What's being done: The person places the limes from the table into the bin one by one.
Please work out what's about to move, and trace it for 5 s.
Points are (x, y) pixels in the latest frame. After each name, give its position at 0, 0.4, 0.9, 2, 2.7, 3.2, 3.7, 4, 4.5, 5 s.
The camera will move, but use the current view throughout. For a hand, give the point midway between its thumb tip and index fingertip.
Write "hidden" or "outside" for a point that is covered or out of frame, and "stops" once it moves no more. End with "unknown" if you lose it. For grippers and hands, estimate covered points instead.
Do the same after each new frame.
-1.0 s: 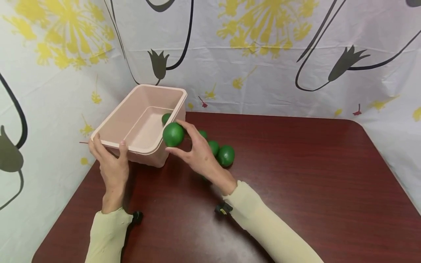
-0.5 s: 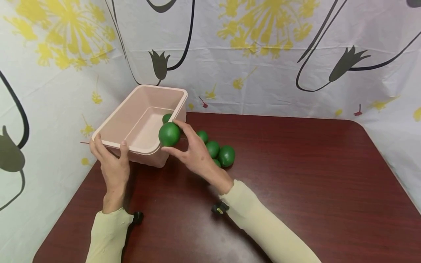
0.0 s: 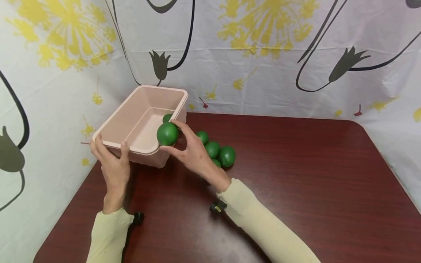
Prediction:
green lime: (167, 134) (164, 135) (161, 134) (147, 130) stops
right hand: (170, 134) (168, 135) (165, 133) (162, 128) (171, 132) (183, 133) (195, 135) (204, 134) (215, 137) (219, 142)

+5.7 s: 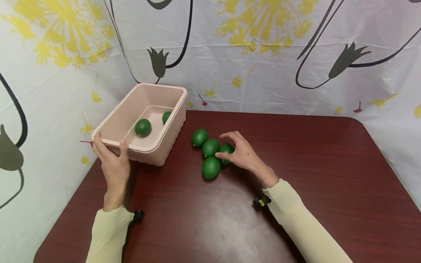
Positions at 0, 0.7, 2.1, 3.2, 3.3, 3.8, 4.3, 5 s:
green lime: (226, 154) (226, 154) (228, 150) (221, 139) (221, 140) (215, 138) (211, 137) (199, 135)
right hand: (221, 146) (225, 152) (229, 146) (224, 137) (224, 136) (218, 136) (214, 136) (207, 135)

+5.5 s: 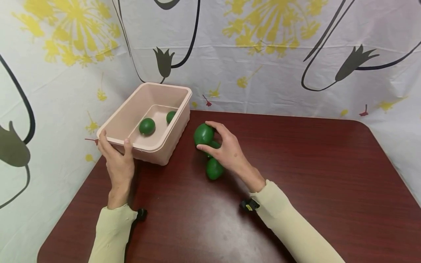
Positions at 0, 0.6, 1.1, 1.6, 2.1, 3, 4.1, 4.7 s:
green lime: (204, 135) (197, 134) (192, 133) (188, 135) (184, 136) (177, 136) (171, 131) (167, 128)
right hand: (205, 135) (198, 132) (193, 132) (189, 133) (186, 135) (180, 135) (174, 130) (170, 127)

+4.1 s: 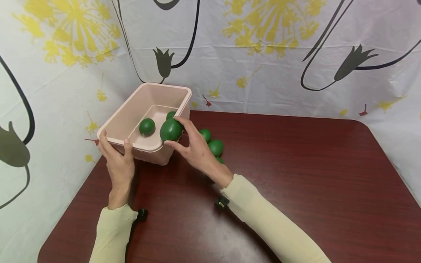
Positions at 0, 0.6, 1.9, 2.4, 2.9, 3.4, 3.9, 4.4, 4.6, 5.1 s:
green lime: (171, 131) (167, 128) (136, 142) stops
right hand: (174, 130) (170, 127) (173, 127) (185, 131) (199, 134) (209, 136) (214, 141) (213, 145) (213, 146) (215, 140)

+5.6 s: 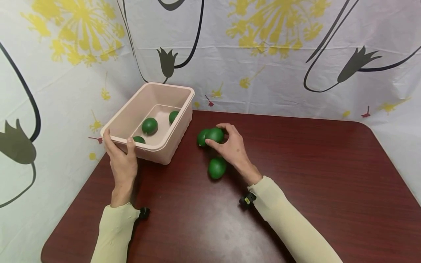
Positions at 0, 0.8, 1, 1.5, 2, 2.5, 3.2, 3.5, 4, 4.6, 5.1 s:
green lime: (214, 137) (203, 128) (200, 127) (194, 127) (188, 130) (180, 131) (173, 129) (173, 128) (168, 125) (155, 136) (155, 136)
right hand: (216, 133) (204, 125) (202, 125) (195, 125) (189, 128) (181, 129) (175, 127) (174, 125) (168, 120) (169, 127) (179, 128)

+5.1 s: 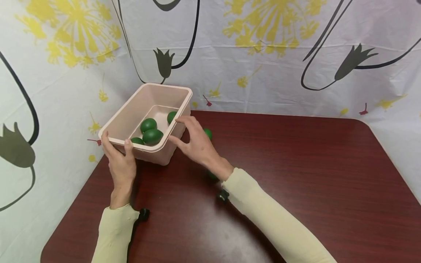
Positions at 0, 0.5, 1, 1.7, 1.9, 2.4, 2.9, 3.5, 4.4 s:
green lime: (208, 134) (208, 134) (208, 134) (204, 136) (204, 136) (204, 137) (205, 137) (206, 138) (200, 128)
right hand: (176, 129) (195, 125) (201, 129) (204, 135) (205, 135) (202, 137) (204, 138) (206, 139) (201, 129)

